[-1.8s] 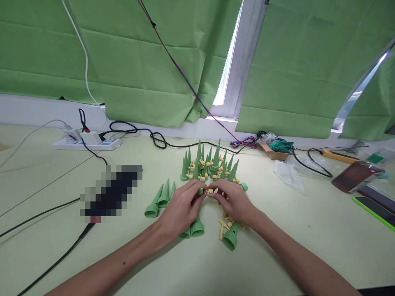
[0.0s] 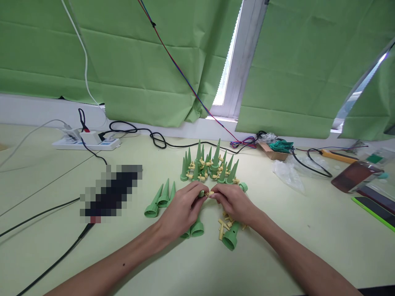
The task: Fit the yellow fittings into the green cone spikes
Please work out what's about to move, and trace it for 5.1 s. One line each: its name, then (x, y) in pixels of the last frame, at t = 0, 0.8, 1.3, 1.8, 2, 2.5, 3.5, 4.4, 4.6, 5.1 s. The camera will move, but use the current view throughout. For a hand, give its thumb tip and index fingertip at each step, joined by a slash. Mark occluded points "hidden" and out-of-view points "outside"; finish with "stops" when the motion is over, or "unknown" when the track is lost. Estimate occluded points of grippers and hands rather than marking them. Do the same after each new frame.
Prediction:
green cone spike: (202, 194) (201, 192) (202, 193) (202, 193) (203, 192) (205, 194) (209, 176) stops
yellow valve fitting: (211, 194) (211, 193) (212, 189) (212, 189) (211, 190) (211, 191) (214, 177) stops
left hand: (205, 195)/(210, 197) (205, 193)/(210, 196) (203, 193)/(211, 192) (201, 194)/(211, 190) (202, 194)/(210, 189) (205, 197)/(213, 193) (195, 188)/(197, 187) (206, 204)/(202, 215) (206, 205)/(203, 214) (202, 208)/(202, 216)
right hand: (212, 194)/(213, 200) (213, 192)/(220, 204) (217, 184)/(223, 199) (219, 181)/(221, 194) (219, 183)/(217, 191) (214, 195)/(207, 193) (212, 168)/(211, 168) (243, 172)/(243, 176) (236, 178)/(236, 183) (231, 188)/(230, 193)

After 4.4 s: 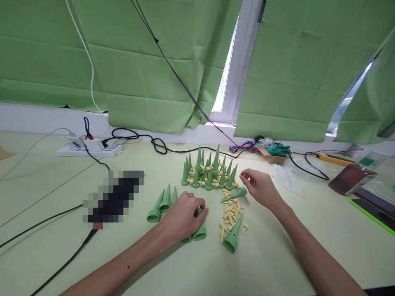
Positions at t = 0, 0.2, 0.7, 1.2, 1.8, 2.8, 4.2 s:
green cone spike: (200, 230) (201, 229) (199, 230) (200, 219) (203, 198) (201, 199) hidden
yellow valve fitting: hidden hidden hidden hidden hidden (228, 207) (214, 200)
left hand: (207, 207)/(203, 219) (207, 208)/(204, 218) (203, 211)/(203, 219) (204, 203)/(209, 195) (202, 194)/(207, 187) (204, 193)/(199, 197) (208, 197)/(211, 201)
right hand: (242, 176)/(241, 180) (235, 182)/(235, 187) (231, 192)/(230, 197) (231, 198)/(233, 205) (237, 203)/(234, 210) (231, 207)/(233, 210) (219, 202)/(217, 203)

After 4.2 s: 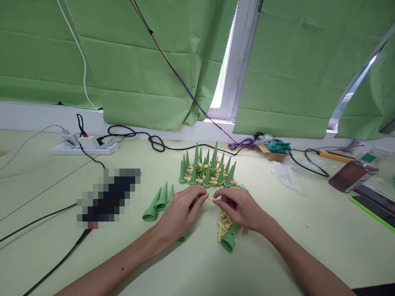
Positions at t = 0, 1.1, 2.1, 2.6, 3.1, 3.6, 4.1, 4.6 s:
green cone spike: hidden hidden (195, 191) (196, 192) (205, 199) stops
left hand: (205, 196)/(208, 199) (206, 198)/(210, 202) (200, 195)/(191, 203) (200, 194)/(192, 205) (207, 194)/(198, 206) (207, 194)/(198, 205) (207, 195)/(199, 206) (208, 200)/(211, 198)

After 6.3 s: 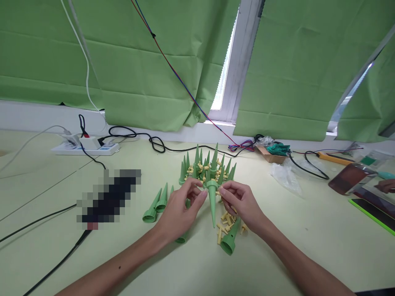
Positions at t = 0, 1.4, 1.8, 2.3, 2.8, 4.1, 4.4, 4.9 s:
green cone spike: (212, 198) (212, 200) (212, 200) (213, 196) (210, 199) (214, 204) (216, 208) (215, 197)
left hand: (207, 192)/(204, 191) (207, 205)/(216, 200) (207, 208)/(217, 197) (203, 190)/(203, 206) (212, 199)/(204, 213) (207, 205)/(217, 197) (205, 202)/(219, 197) (206, 193)/(206, 185)

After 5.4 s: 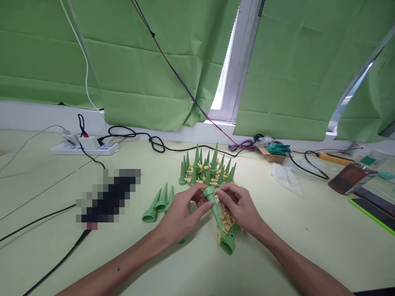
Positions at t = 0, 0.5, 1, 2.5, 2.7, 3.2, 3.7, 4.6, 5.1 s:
green cone spike: (213, 203) (212, 200) (212, 201) (211, 199) (210, 197) (206, 192) stops
yellow valve fitting: (216, 195) hidden hidden (216, 199) (216, 198) (211, 202) (208, 205) stops
left hand: (213, 201)/(211, 192) (208, 207)/(213, 199) (207, 207)/(214, 193) (211, 207)/(204, 212) (209, 203)/(205, 209) (207, 194)/(206, 205) (208, 195)/(207, 209) (207, 196)/(206, 210) (206, 194)/(203, 206)
right hand: (218, 190)/(217, 200) (216, 191)/(220, 204) (216, 191)/(221, 203) (217, 193)/(218, 202) (216, 192)/(218, 200) (210, 207)/(211, 205) (206, 212)/(212, 215) (205, 213)/(211, 215) (203, 214)/(208, 210)

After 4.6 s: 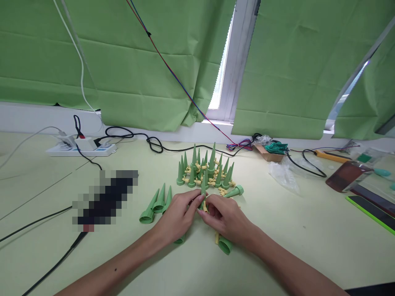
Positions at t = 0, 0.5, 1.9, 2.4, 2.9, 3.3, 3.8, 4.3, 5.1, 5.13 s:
green cone spike: (203, 195) (203, 194) (195, 196) stops
yellow valve fitting: (205, 206) (206, 205) (202, 198) stops
yellow valve fitting: hidden hidden (222, 192) (222, 192) (221, 192) (221, 191) (209, 202) (208, 239) (214, 230) (213, 226)
left hand: (204, 196)/(203, 210) (203, 194)/(200, 206) (196, 196)/(195, 199) (195, 189)/(192, 194) (208, 209)/(204, 219) (206, 208)/(205, 216) (205, 205)/(208, 206) (206, 207)/(207, 213) (212, 230)/(207, 238) (211, 225)/(207, 233)
right hand: (202, 213)/(208, 215) (200, 214)/(205, 210) (228, 190)/(226, 194) (226, 190)/(226, 195) (225, 191)/(225, 195) (223, 187)/(223, 192) (211, 199)/(211, 204) (211, 200)/(213, 207) stops

